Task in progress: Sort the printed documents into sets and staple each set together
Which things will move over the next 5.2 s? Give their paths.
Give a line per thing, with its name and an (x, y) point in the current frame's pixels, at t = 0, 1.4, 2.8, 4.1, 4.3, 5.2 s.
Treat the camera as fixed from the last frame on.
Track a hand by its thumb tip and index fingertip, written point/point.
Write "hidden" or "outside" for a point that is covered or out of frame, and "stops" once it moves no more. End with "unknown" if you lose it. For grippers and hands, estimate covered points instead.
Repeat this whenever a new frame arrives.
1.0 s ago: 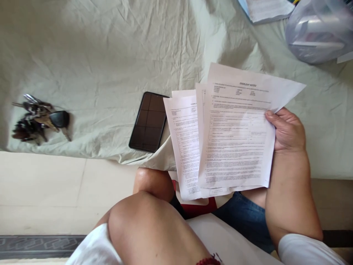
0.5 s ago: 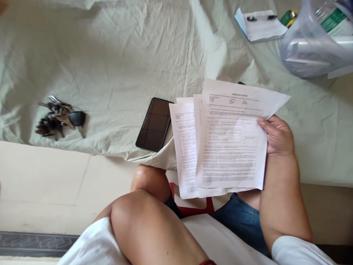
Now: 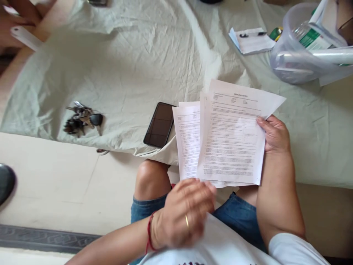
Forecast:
stack of printed documents: (225, 137) (226, 141) (234, 139) (235, 137) (236, 137) (238, 135)
right hand: (253, 118)/(255, 115) (252, 121)/(255, 117) (264, 122)/(270, 113) (266, 124)/(272, 116) (265, 124)/(271, 117) (267, 124)/(272, 114)

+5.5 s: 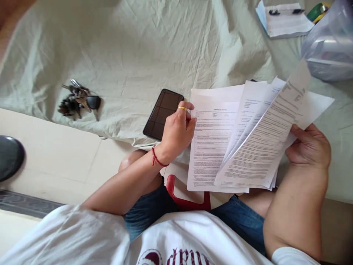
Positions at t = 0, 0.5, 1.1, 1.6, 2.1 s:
stack of printed documents: (252, 135) (248, 136) (247, 136) (243, 136) (238, 135)
left hand: (189, 120)/(193, 111) (193, 118)/(198, 108) (201, 116)/(202, 107) (198, 114)/(199, 106) (194, 112)/(194, 104)
right hand: (286, 128)/(294, 118) (276, 128)/(281, 117) (274, 129)/(280, 118) (269, 125)/(277, 118) (262, 120)/(270, 115)

